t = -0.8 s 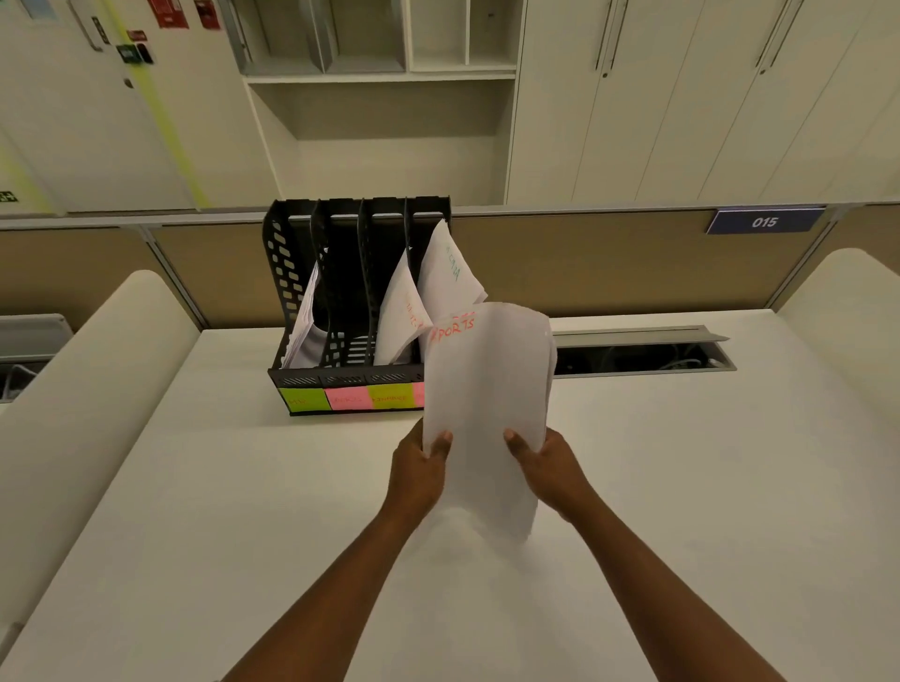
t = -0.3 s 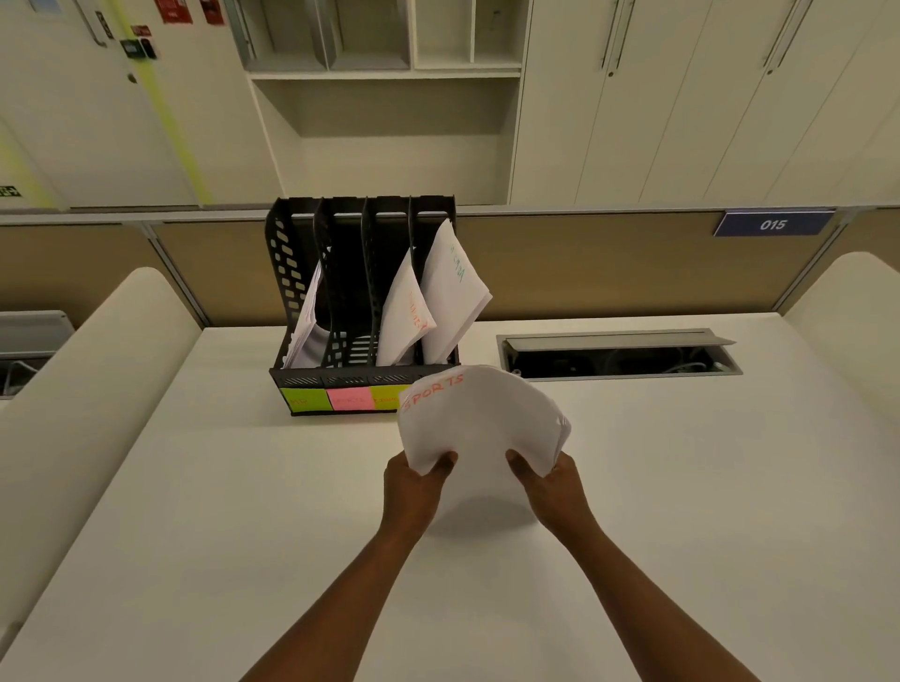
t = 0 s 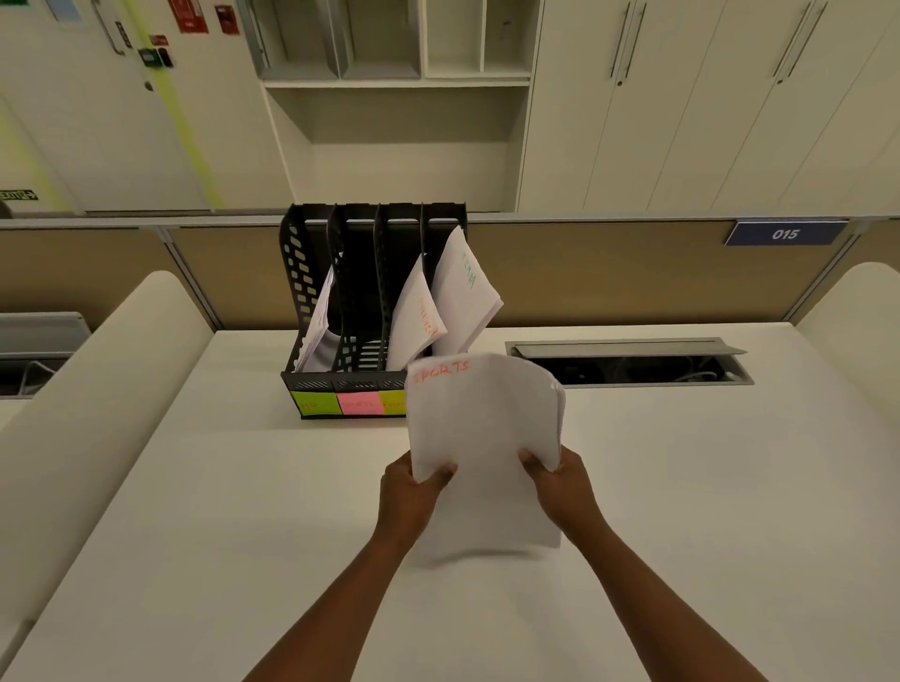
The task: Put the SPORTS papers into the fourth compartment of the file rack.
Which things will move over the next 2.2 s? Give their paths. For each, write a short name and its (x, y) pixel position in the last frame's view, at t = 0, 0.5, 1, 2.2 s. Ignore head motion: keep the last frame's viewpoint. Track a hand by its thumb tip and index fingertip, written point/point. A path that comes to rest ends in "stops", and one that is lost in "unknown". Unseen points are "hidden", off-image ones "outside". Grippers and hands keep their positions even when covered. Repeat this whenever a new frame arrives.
stack of white papers labeled SPORTS: (484, 453) (451, 475) (345, 421) (356, 284)
left hand: (454, 463)/(444, 455) (406, 500)/(401, 484) (317, 482)/(308, 458) (326, 342)/(328, 316)
right hand: (523, 452)/(519, 452) (511, 420)/(531, 394) (357, 340)/(345, 317) (358, 231)/(344, 214)

